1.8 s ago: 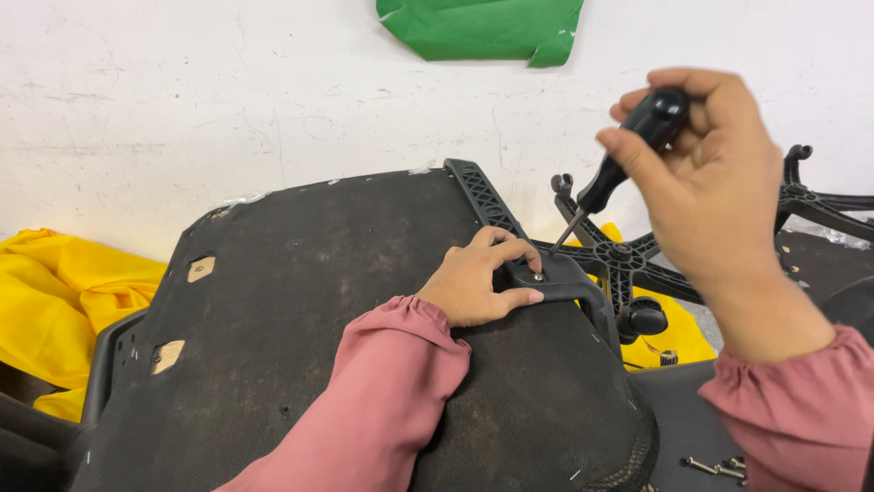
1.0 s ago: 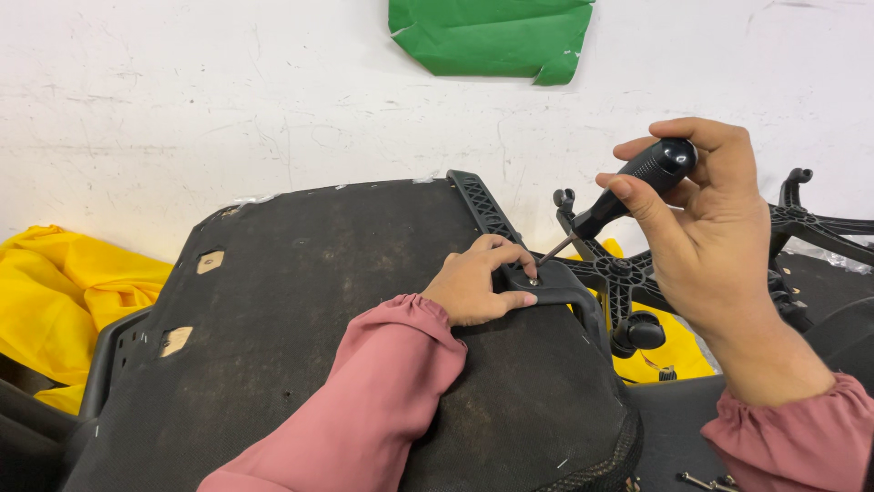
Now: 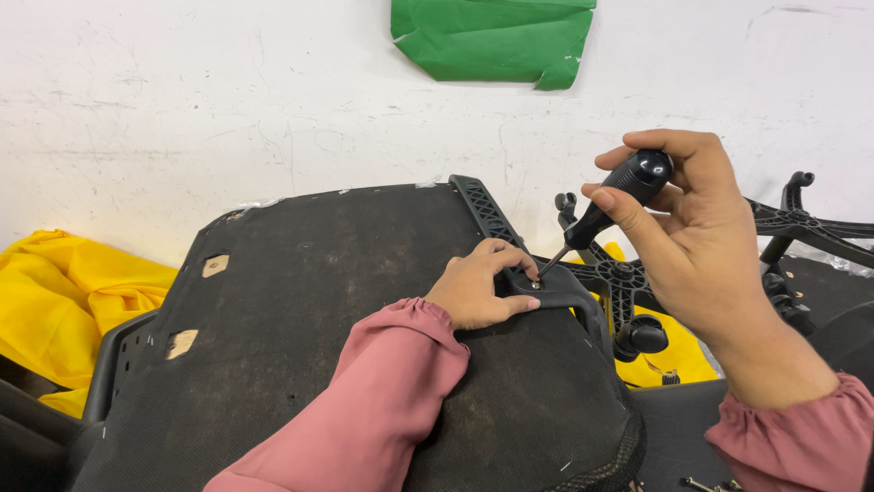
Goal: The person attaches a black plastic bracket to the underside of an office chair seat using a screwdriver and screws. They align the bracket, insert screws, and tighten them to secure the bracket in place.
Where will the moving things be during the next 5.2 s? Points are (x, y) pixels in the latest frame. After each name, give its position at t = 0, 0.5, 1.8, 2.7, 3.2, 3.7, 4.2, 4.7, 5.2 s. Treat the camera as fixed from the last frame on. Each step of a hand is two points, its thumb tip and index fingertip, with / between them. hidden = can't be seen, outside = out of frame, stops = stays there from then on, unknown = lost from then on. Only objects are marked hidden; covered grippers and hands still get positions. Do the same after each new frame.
black-handled screwdriver: (609, 206) (612, 208) (605, 212) (574, 191) (580, 194) (584, 192) (580, 196) (438, 286) (364, 292)
left hand: (534, 309)/(533, 279) (535, 309)/(531, 275) (532, 308)/(535, 276) (534, 310)/(532, 276) (534, 310)/(536, 276) (534, 310)/(536, 276) (535, 310)/(536, 276) (527, 298)/(517, 265) (430, 332)/(445, 332)
right hand: (605, 198)/(632, 146) (607, 202)/(636, 150) (598, 205)/(622, 153) (577, 153)/(566, 121) (594, 156)/(582, 126) (590, 158)/(586, 123) (589, 163)/(582, 131) (520, 235)/(519, 220) (441, 298)/(443, 277)

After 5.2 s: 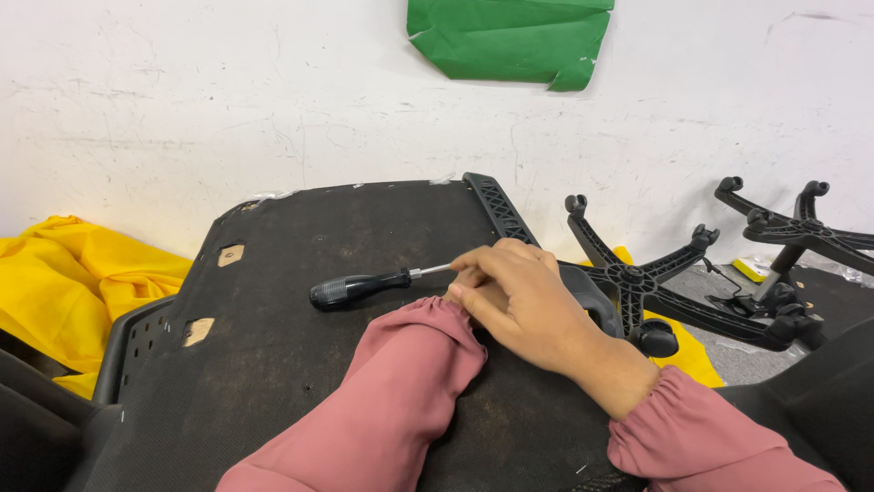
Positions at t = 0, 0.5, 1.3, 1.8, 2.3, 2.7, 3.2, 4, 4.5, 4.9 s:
black-handled screwdriver: (378, 284) (381, 292) (374, 322) (538, 153) (633, 182) (644, 185) (641, 188) (637, 196) (621, 191) (613, 193)
left hand: (443, 326)/(458, 327) (454, 332)/(470, 324) (530, 288)/(524, 263) (554, 306)/(546, 265) (551, 307)/(546, 269) (550, 306)/(550, 280) (551, 308)/(548, 273) (549, 307)/(540, 270) stops
right hand: (456, 292)/(458, 272) (442, 282)/(459, 271) (470, 300)/(418, 276) (530, 188)/(523, 165) (602, 198)/(637, 142) (614, 202)/(727, 104) (612, 207)/(694, 117) (605, 218)/(682, 129) (594, 214)/(658, 125) (623, 184)/(649, 124)

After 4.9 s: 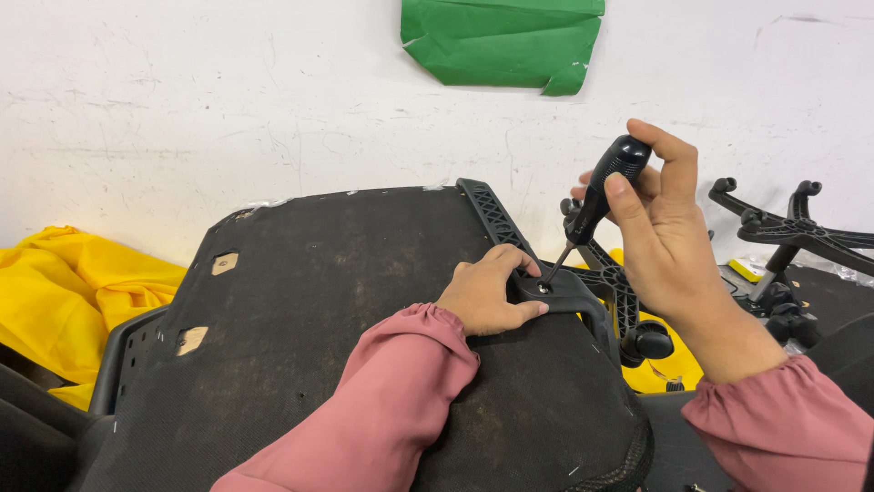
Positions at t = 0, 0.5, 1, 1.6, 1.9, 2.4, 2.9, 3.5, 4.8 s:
black-handled screwdriver: (601, 198) (583, 191) (579, 193) (584, 196) (589, 195) (582, 199) (587, 195) (606, 192) (599, 196)
left hand: (541, 312)/(531, 276) (542, 313)/(532, 275) (541, 313)/(532, 276) (541, 312)/(531, 275) (542, 312)/(532, 275) (543, 313)/(534, 276) (544, 312)/(535, 275) (544, 310)/(545, 277) (547, 315)/(544, 289)
right hand: (611, 189)/(635, 129) (592, 178)/(603, 111) (585, 177)/(593, 122) (601, 157)/(594, 112) (595, 158)/(592, 125) (588, 166)/(586, 121) (591, 163)/(588, 123) (610, 155)/(606, 124) (598, 164)/(609, 135)

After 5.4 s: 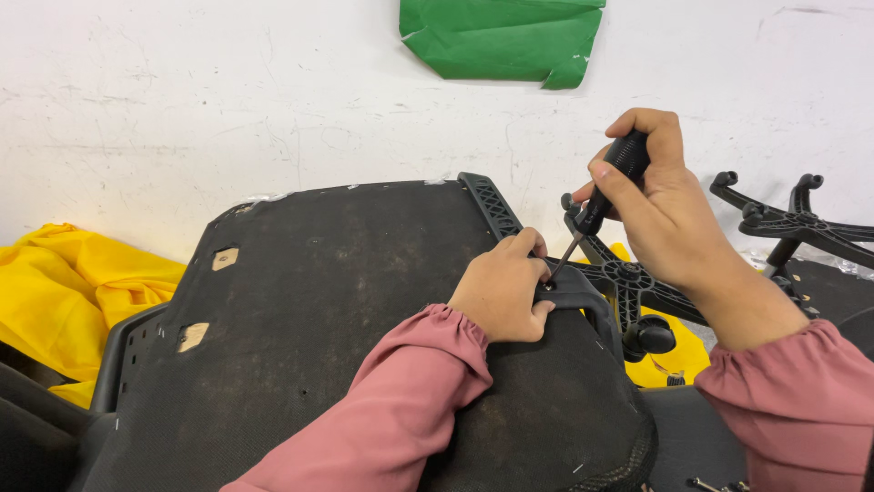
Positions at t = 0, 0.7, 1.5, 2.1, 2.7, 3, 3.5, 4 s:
black-handled screwdriver: (605, 195) (583, 185) (567, 191) (576, 190) (586, 185) (580, 189) (587, 185) (581, 192)
left hand: (549, 311)/(544, 283) (554, 302)/(548, 281) (559, 246)/(565, 246) (573, 266)/(560, 229) (585, 223)/(567, 203) (601, 227)/(568, 212) (586, 219)/(577, 197) (590, 225)/(572, 196)
right hand: (604, 168)/(611, 132) (575, 171)/(589, 104) (567, 153)/(564, 110) (580, 153)/(581, 112) (617, 129)/(596, 106) (607, 139)/(594, 113) (613, 136)/(599, 108) (591, 150)/(584, 118)

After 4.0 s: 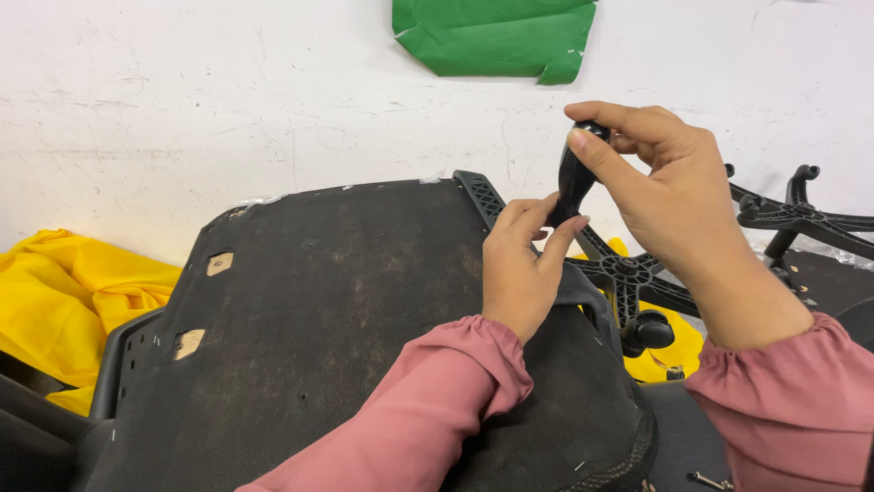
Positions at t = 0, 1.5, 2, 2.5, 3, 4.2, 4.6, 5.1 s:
left hand: (583, 220)/(564, 191) (575, 230)/(570, 192) (581, 231)/(568, 196) (570, 226)/(558, 199) (580, 229)/(564, 204) (566, 231)/(556, 212) (585, 237)/(549, 194) (571, 232)/(567, 193)
right hand: (581, 145)/(574, 113) (610, 132)/(587, 101) (584, 141)/(575, 105) (590, 136)/(578, 105) (571, 148)/(563, 109) (588, 142)/(568, 115) (579, 150)/(574, 112) (600, 144)/(586, 108)

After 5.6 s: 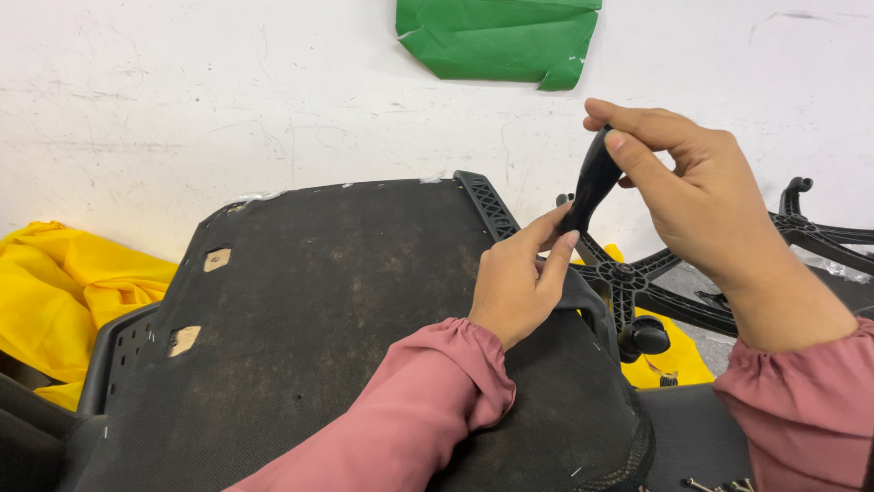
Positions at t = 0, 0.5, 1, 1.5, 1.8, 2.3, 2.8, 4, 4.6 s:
black-handled screwdriver: (590, 191) (575, 195) (584, 187) (579, 188) (562, 196) (562, 197) (577, 197) (571, 198) (583, 189)
left hand: (573, 240)/(568, 205) (573, 240)/(562, 197) (568, 236)/(564, 204) (562, 233)/(556, 209) (572, 240)/(557, 212) (580, 241)/(551, 219) (578, 240)/(557, 221) (581, 240)/(558, 209) (575, 236)/(563, 207)
right hand: (610, 143)/(588, 113) (589, 158)/(574, 117) (603, 141)/(588, 102) (605, 138)/(576, 113) (583, 154)/(558, 124) (567, 164)/(554, 128) (577, 159)/(578, 121) (592, 159)/(582, 127) (601, 155)/(598, 115)

